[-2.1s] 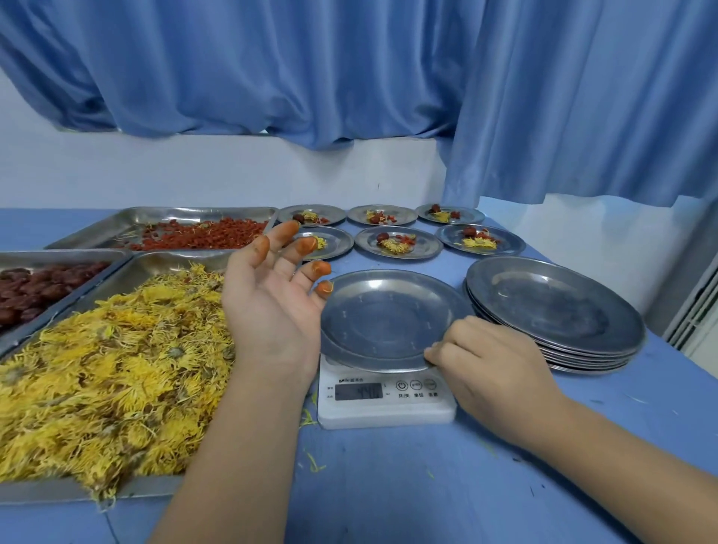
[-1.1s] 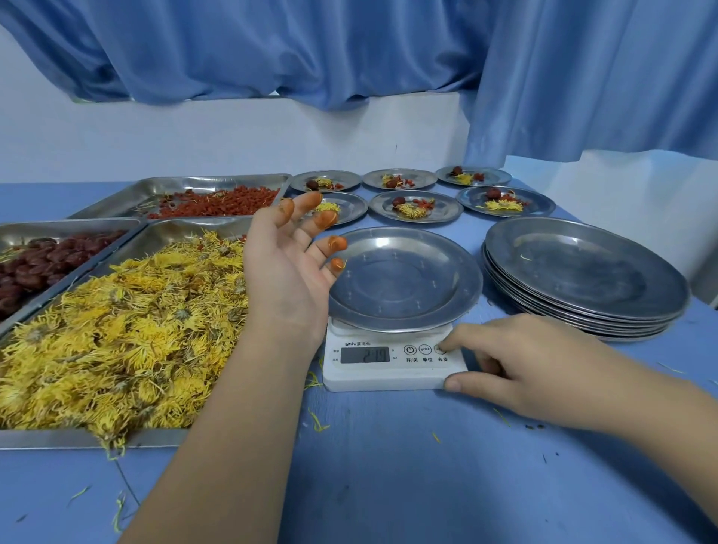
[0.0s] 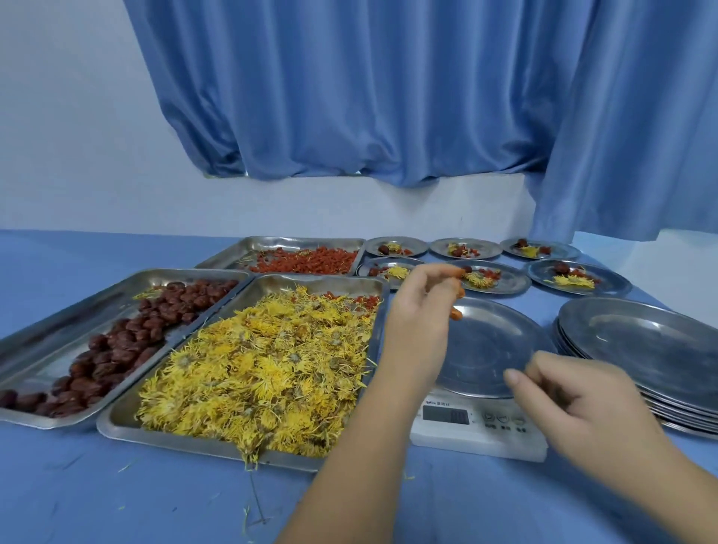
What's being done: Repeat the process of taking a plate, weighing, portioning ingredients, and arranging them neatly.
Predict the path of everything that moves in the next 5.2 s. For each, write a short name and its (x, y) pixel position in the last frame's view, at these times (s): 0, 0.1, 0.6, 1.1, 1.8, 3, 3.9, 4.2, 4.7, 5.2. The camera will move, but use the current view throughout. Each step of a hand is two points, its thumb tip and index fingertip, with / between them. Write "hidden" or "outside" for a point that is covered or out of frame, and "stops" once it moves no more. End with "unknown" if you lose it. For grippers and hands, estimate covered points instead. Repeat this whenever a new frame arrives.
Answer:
dried yellow chrysanthemum: hidden hidden hidden hidden (344, 278) (451, 345) stops
dried red date: hidden hidden hidden hidden hidden hidden hidden hidden (270, 279) (427, 334)
left hand: (459, 281)/(471, 274) (448, 283)/(461, 274) (300, 273)/(307, 278) (332, 322)/(342, 312) (344, 275)/(352, 279) (347, 267)/(351, 276) (167, 317)/(201, 308) (170, 329)/(181, 323) (277, 288)/(274, 281) (431, 339)/(423, 325)
right hand: (506, 373)/(551, 410) (483, 345)/(537, 383) (448, 382)/(493, 417) (451, 380)/(499, 406) (466, 366)/(516, 400) (446, 364)/(483, 399) (376, 371)/(380, 384) (376, 371)/(380, 387) (434, 337)/(430, 354) (507, 306)/(495, 316)

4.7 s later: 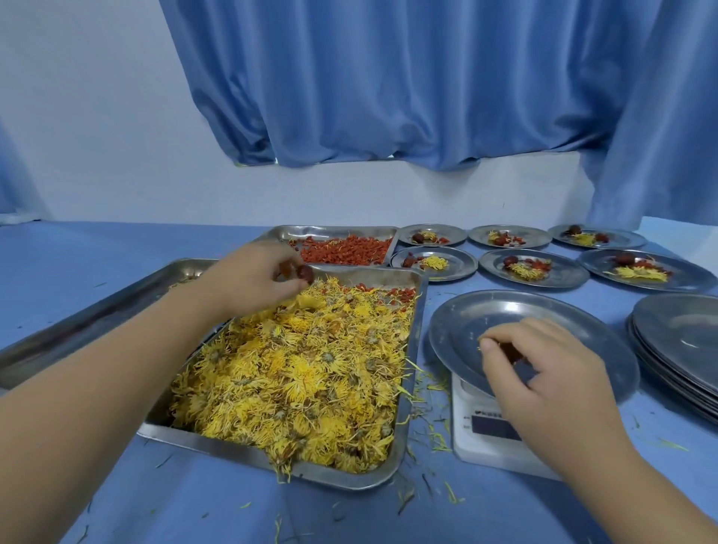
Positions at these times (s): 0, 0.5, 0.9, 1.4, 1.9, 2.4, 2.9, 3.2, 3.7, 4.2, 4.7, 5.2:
dried red date: (303, 273) (477, 335) stops
pinch of red goji berries: hidden hidden hidden hidden hidden hidden hidden (361, 243) (396, 238) (494, 301) (490, 319) (483, 321)
left hand: (310, 282)/(308, 275) (483, 342)/(472, 325) (466, 312)/(467, 302) (357, 230)/(351, 242) (336, 243)/(334, 253) (342, 260)/(340, 268) (362, 250)/(363, 245) (358, 250)/(368, 245) (395, 239)/(401, 232) (494, 299)/(512, 288) (494, 295)/(501, 289) (495, 293)/(508, 286)
right hand: (490, 342)/(486, 361) (581, 308)/(566, 320) (531, 285)/(526, 302) (482, 241)/(485, 256) (482, 247)/(487, 263) (484, 245)/(493, 261) (492, 234)/(501, 254) (493, 235)/(501, 255) (506, 225)/(510, 242) (528, 202)/(528, 220) (543, 209)/(548, 227) (605, 328)/(614, 352)

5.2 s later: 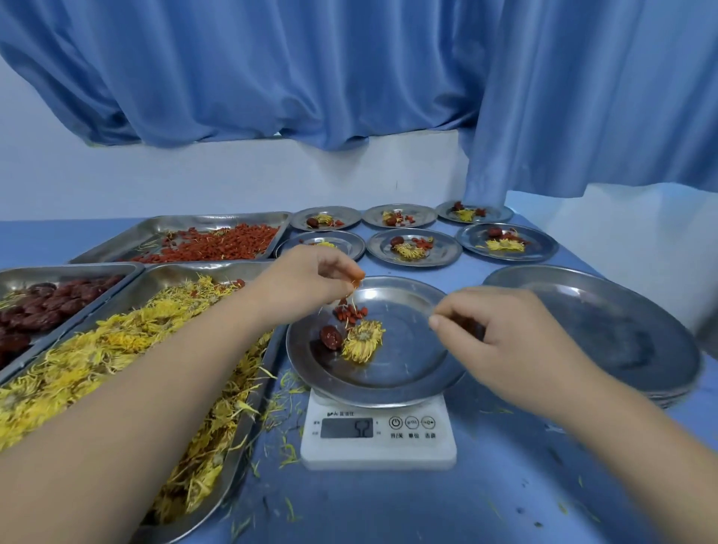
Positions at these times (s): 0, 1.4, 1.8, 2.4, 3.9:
left hand: (352, 285)/(365, 277) (247, 224)/(250, 215) (242, 245)/(258, 232) (253, 234)/(260, 224) (261, 193)/(279, 189)
right hand: (432, 317)/(442, 340) (381, 230)/(382, 248) (376, 241)/(379, 259) (380, 243)/(383, 261) (461, 340)/(476, 341)

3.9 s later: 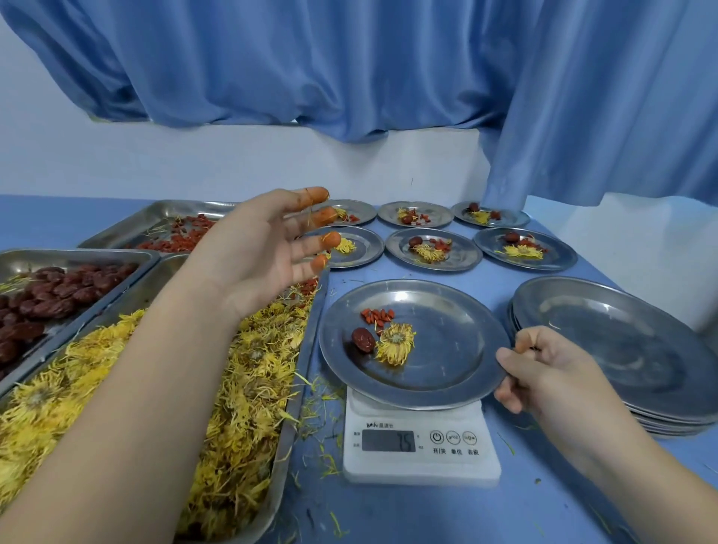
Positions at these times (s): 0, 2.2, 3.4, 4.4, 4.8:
round steel plate: (414, 343) (322, 202) (338, 207) stops
round steel plate: (620, 345) (620, 345) (620, 345) (586, 315) (418, 339)
left hand: (310, 195)/(328, 191) (227, 177)/(251, 164) (332, 308)/(354, 305) (315, 303)/(336, 301) (273, 295)/(287, 291)
right hand: (498, 353)/(517, 356) (342, 202)/(343, 204) (559, 375)/(558, 366) (588, 334)/(584, 349) (485, 382)/(477, 398)

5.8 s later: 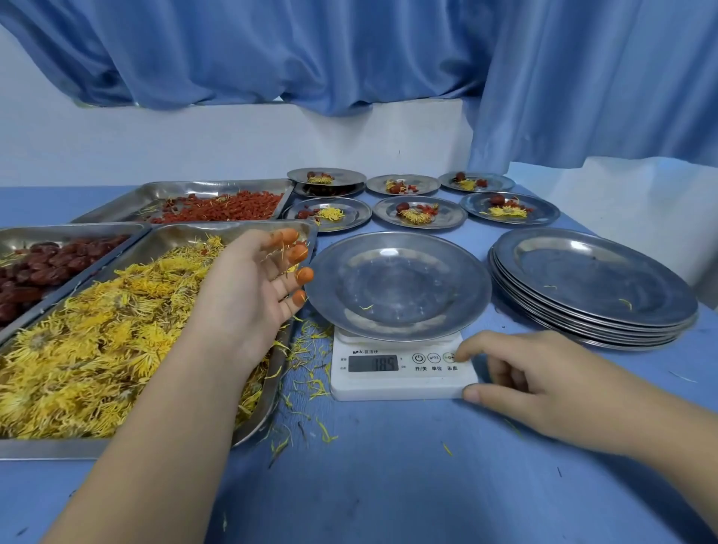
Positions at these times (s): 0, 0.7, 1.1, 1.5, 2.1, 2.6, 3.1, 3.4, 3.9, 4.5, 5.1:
dried yellow chrysanthemum: hidden hidden hidden hidden hidden (130, 298) (169, 261) (200, 244) (353, 245) (403, 282) (405, 285)
left hand: (280, 236)/(298, 233) (299, 241)/(318, 239) (332, 241)/(347, 243) (282, 206)/(302, 212) (178, 357)/(181, 322) (135, 288)/(160, 280) (155, 246)/(194, 237) (185, 234)/(217, 226) (344, 233)/(370, 230) (379, 261)/(379, 253) (321, 205)/(334, 217)
right hand: (466, 398)/(456, 367) (445, 391)/(457, 375) (434, 273)/(485, 308) (426, 315)/(480, 348) (407, 323)/(466, 353) (420, 322)/(477, 349) (420, 317)/(482, 347) (420, 316)/(481, 345) (449, 288)/(507, 320) (455, 285)/(511, 317) (433, 304)/(493, 337)

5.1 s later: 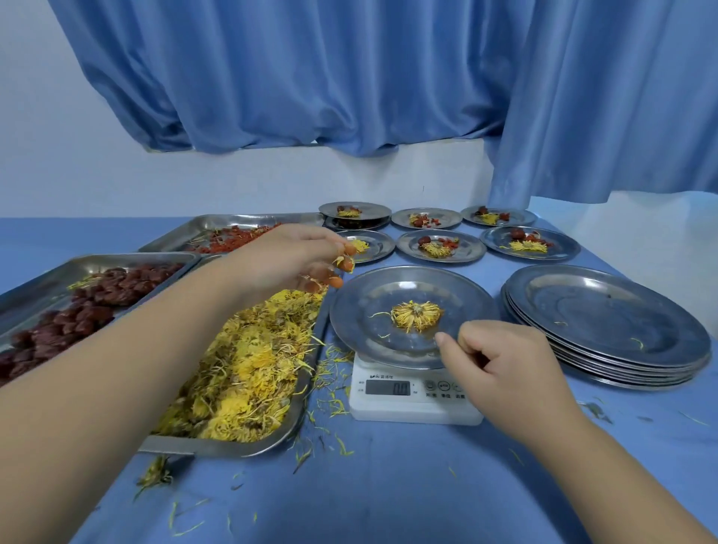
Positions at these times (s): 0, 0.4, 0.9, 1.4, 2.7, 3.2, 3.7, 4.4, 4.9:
left hand: (345, 246)/(356, 256) (166, 260)/(172, 251) (112, 306)/(118, 292) (114, 309)/(113, 295) (348, 245)/(360, 245) (256, 210)/(257, 217) (283, 249)/(278, 257) (279, 250)/(291, 255) (280, 236)/(293, 237)
right hand: (439, 336)/(490, 368) (306, 327)/(344, 356) (303, 357)/(342, 383) (301, 357)/(343, 385) (377, 241)/(410, 274) (360, 248)/(374, 261) (369, 242)/(381, 256) (374, 239)/(386, 254) (380, 232)/(393, 247)

